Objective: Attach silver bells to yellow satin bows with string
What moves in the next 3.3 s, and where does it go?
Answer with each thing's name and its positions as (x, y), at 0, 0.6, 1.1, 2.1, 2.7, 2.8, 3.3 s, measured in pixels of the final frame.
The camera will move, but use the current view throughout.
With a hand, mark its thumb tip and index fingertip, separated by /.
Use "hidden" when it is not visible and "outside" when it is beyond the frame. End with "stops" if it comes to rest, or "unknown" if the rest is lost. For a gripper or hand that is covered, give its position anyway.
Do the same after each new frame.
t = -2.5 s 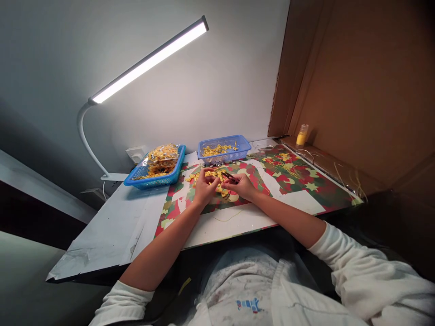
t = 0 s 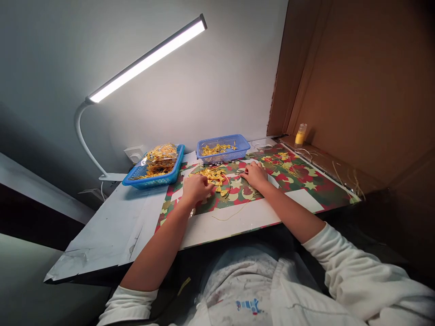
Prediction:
left hand: (210, 184)/(206, 188) (221, 192)/(221, 193) (228, 197)/(225, 196) (226, 191)/(224, 192) (227, 190)/(224, 192) (228, 190)/(224, 192) (203, 170)/(204, 172)
right hand: (240, 174)/(245, 175) (229, 191)/(227, 193) (227, 188)/(227, 190) (240, 163)/(240, 172) (240, 163)/(240, 172) (240, 163)/(240, 172) (218, 216)/(222, 209)

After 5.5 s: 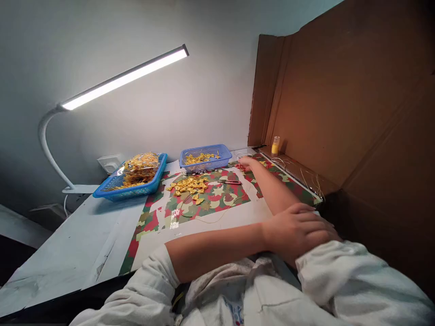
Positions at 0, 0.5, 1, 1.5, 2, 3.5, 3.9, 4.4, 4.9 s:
long yellow string: hidden (233, 173) (220, 180) (218, 195) (212, 207) (208, 204) hidden hidden hidden
left hand: (322, 258)/(333, 244) (301, 253)/(310, 234) (249, 219)/(251, 206) (191, 190)/(189, 189) (202, 202)/(196, 201) (198, 192)/(196, 185) stops
right hand: (231, 154)/(231, 153) (236, 135)/(236, 132) (221, 153)/(224, 156) (211, 172)/(215, 174) (204, 185)/(207, 185) (202, 193)/(200, 195) stops

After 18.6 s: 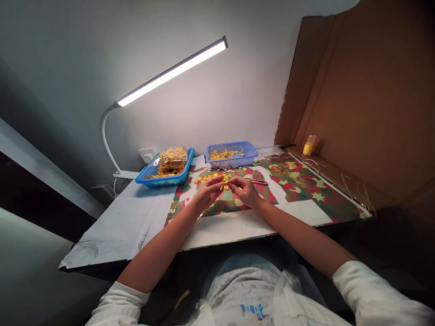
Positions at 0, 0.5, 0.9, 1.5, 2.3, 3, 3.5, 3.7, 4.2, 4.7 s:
long yellow string: hidden (234, 198) (234, 212) hidden hidden hidden hidden hidden hidden hidden
right hand: (227, 185)/(228, 187) (233, 183)/(239, 191) (230, 186)/(236, 194) (230, 187)/(239, 196) (230, 187)/(238, 196) (229, 186)/(236, 196) (227, 187)/(232, 196) (228, 187)/(232, 196) (227, 185)/(235, 194) (229, 185)/(237, 194)

